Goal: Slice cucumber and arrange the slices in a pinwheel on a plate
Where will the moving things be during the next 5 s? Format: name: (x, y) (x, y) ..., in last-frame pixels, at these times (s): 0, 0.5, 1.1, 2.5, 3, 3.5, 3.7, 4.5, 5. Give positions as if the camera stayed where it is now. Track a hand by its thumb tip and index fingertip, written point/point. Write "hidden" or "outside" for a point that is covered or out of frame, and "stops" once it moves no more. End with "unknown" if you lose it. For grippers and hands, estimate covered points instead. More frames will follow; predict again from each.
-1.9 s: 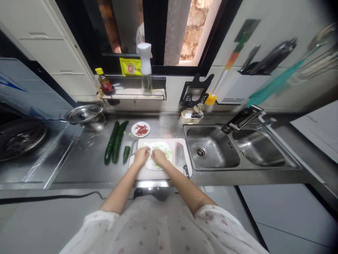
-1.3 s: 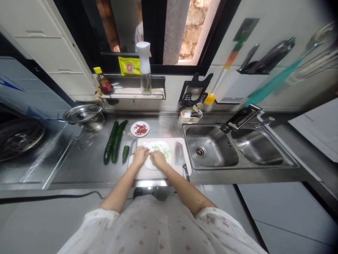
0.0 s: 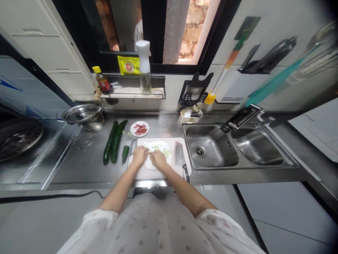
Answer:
thin cucumber slice: (148, 152) (149, 152) (141, 149) (145, 149) (152, 146) (153, 149) stops
left hand: (148, 152)/(149, 150) (147, 152)/(149, 150) (137, 151)/(137, 149) (144, 147)/(142, 146) (151, 150)/(149, 144) (151, 148)/(151, 146) (151, 147)/(155, 150) (153, 152)/(151, 144) (152, 151)/(150, 145)
right hand: (151, 156)/(150, 155) (151, 156)/(150, 156) (159, 155)/(158, 152) (162, 157)/(160, 154) (157, 148)/(155, 144) (157, 148)/(156, 150) stops

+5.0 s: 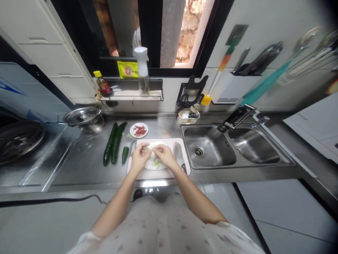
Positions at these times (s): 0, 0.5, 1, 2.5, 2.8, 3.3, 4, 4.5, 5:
left hand: (151, 151)/(149, 145) (148, 152)/(146, 152) (146, 154)/(145, 154) (145, 157)/(149, 155) stops

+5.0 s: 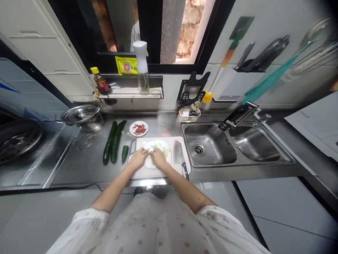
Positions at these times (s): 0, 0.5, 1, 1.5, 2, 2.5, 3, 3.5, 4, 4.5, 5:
thin cucumber slice: hidden hidden hidden hidden hidden hidden hidden hidden (140, 133) (153, 136) (154, 139)
left hand: (145, 156)/(151, 154) (146, 156)/(150, 156) (146, 155)/(149, 155) (144, 155)/(149, 153) (138, 145)/(141, 142) (137, 135)/(138, 133) (137, 134)/(137, 134) (137, 135)/(137, 135) (143, 132)/(142, 133) (151, 136)/(152, 137) (152, 138)/(154, 139)
right hand: (152, 154)/(151, 155) (151, 158)/(151, 159) (165, 157)/(165, 156) (169, 157)/(166, 154) (171, 159)/(168, 157) (169, 156)/(166, 156) (170, 156)/(167, 156) (169, 156)/(166, 157) (167, 152)/(164, 153) (157, 136)/(155, 136) (156, 138)/(155, 139)

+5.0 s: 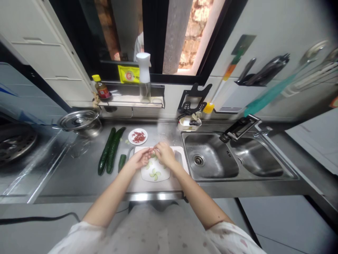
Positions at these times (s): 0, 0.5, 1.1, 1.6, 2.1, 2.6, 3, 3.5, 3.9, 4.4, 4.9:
left hand: (151, 148)/(153, 149) (150, 153)/(150, 151) (153, 154)/(152, 154) (154, 154)/(153, 153) (151, 154)/(152, 153) (147, 153)/(148, 152) (137, 145)/(136, 144) (132, 140)/(132, 140) stops
right hand: (155, 149)/(153, 150) (158, 152)/(157, 154) (157, 154)/(156, 155) (157, 154)/(157, 155) (157, 153)/(157, 154) (159, 155)/(158, 157) (163, 163)/(162, 165) (166, 166)/(164, 167) (166, 166)/(164, 168) (166, 168)/(163, 169) (165, 168)/(163, 170)

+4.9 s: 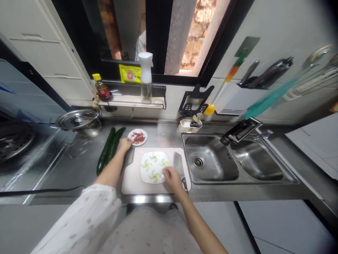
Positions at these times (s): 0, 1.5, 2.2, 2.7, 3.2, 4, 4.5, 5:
thin cucumber slice: hidden hidden hidden (136, 141) (143, 146) (161, 157) (163, 160) (164, 162)
right hand: (165, 170)/(163, 172) (165, 171)/(162, 174) (166, 171)/(164, 174) (165, 171)/(163, 173) (165, 160)/(163, 160) (163, 157)/(162, 158) (165, 159)/(164, 160) (167, 163)/(166, 164)

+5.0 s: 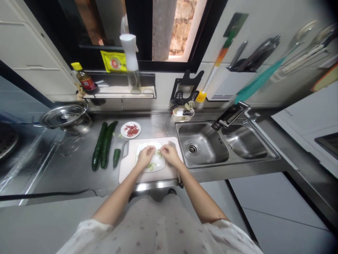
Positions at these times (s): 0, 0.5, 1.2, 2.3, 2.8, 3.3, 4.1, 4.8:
left hand: (155, 150)/(156, 150) (155, 152)/(156, 152) (157, 151)/(157, 153) (158, 151)/(157, 153) (157, 151)/(157, 152) (155, 151)/(156, 152) (134, 139)/(134, 138) (127, 134)/(125, 135)
right hand: (162, 151)/(160, 152) (161, 153)/(160, 155) (161, 153)/(161, 154) (161, 153)/(161, 153) (161, 152)/(161, 152) (164, 152)/(164, 153) (163, 158)/(161, 158) (165, 157)/(163, 159)

